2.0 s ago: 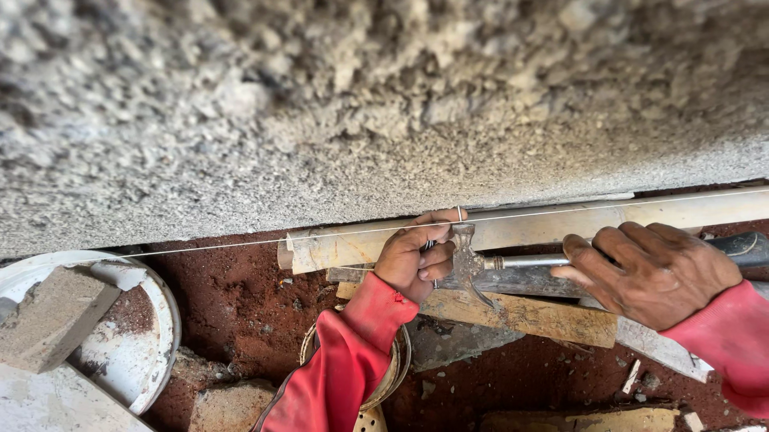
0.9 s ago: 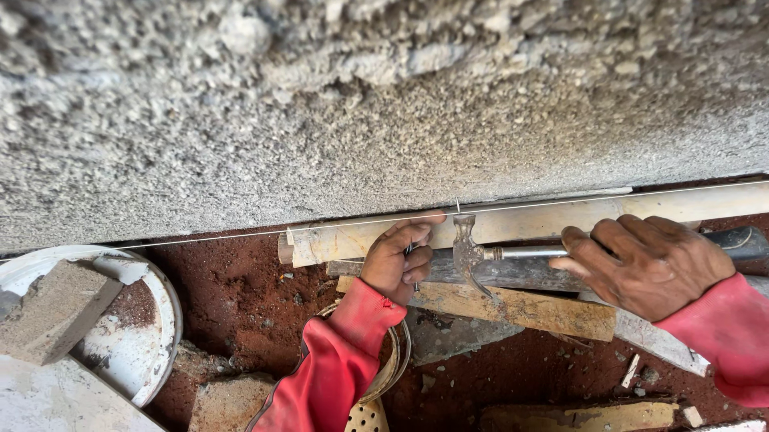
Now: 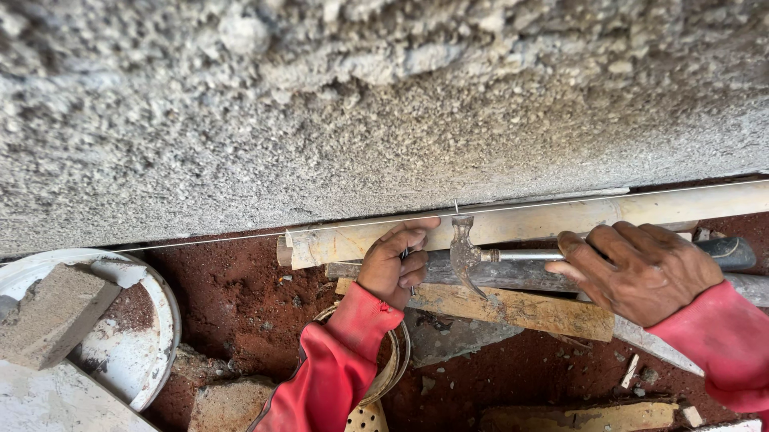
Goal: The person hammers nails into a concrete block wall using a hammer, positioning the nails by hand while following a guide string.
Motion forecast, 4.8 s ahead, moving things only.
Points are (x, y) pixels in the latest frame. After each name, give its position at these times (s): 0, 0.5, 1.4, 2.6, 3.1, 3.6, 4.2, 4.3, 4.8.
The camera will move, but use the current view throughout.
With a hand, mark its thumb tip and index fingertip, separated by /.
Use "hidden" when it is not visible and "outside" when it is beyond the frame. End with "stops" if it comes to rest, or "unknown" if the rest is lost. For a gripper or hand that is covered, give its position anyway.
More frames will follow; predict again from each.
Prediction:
claw hammer: (552, 254) (549, 280) (547, 340) (544, 340) (538, 325) (518, 308) (532, 288) (538, 284) (545, 279)
bunch of steel nails: (407, 259) (405, 261) hidden hidden (417, 289) (466, 307) (473, 307) (469, 303) (477, 338)
left hand: (417, 238)/(430, 226) (417, 238)/(430, 226) (405, 238)/(415, 210) (412, 267)/(409, 221) (409, 258)/(423, 236) (465, 286)/(483, 254) (455, 279)/(492, 262) (448, 274)/(485, 260) (485, 295)/(494, 284)
right hand: (570, 278)/(562, 234) (569, 297)/(563, 254) (549, 358)/(555, 326) (544, 357)/(550, 324) (538, 348)/(546, 339) (478, 336)/(489, 319) (499, 325)/(502, 323) (503, 319)/(505, 316) (507, 310)/(507, 308)

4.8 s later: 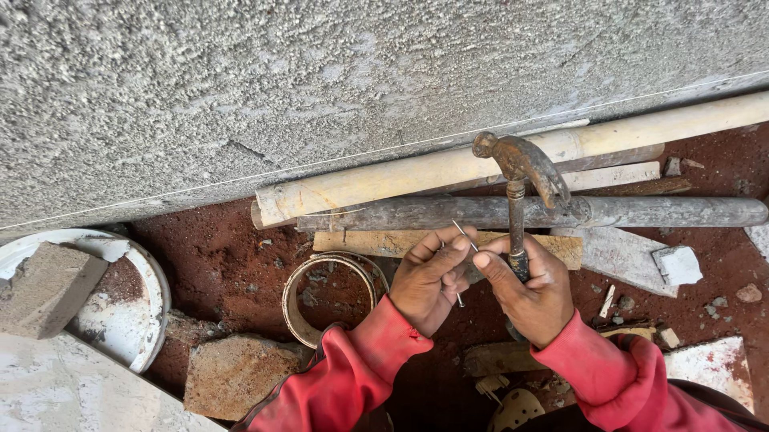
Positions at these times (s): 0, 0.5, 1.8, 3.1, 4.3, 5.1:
claw hammer: (517, 224) (510, 225) (478, 217) (485, 223) (515, 186) (519, 186)
bunch of steel nails: (454, 288) (402, 238) hidden hidden hidden hidden
steel nail: (465, 236) (413, 174) (358, 173) (360, 181) (363, 207) (366, 210)
left hand: (459, 246)/(469, 235) (413, 186)/(418, 181) (354, 176)/(358, 174) (359, 187)/(362, 183) (359, 211)/(365, 211) (362, 212)/(367, 211)
right hand: (482, 259)/(482, 258) (494, 257)/(484, 254) (478, 237)/(475, 239) (493, 242)/(493, 244) (534, 200)/(535, 169) (541, 200)/(542, 168)

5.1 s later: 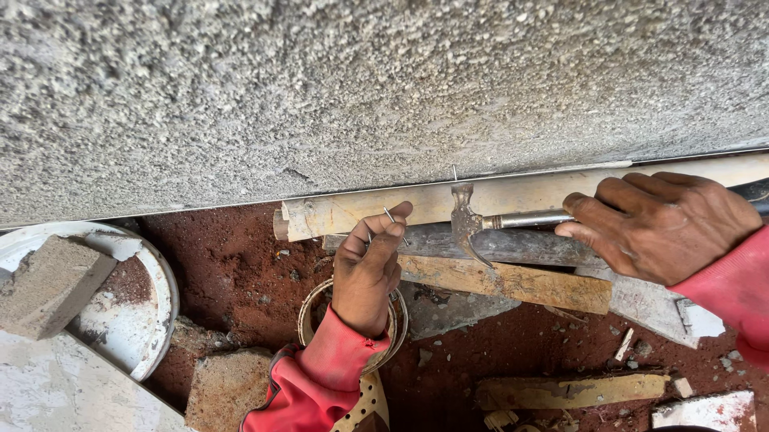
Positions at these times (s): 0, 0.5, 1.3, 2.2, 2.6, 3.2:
claw hammer: (555, 217) (555, 219) (552, 240) (559, 319) stops
steel nail: (396, 226) (393, 225) hidden (461, 193) (454, 181) (458, 178)
left hand: (393, 228)/(398, 227) (393, 230)/(398, 230) (424, 241)/(422, 231) (454, 203)/(461, 190) (454, 192)/(456, 181) (459, 190)/(458, 179)
right hand: (578, 234)/(582, 201) (580, 235)/(579, 203) (578, 255)/(581, 225) (568, 339)/(570, 310) stops

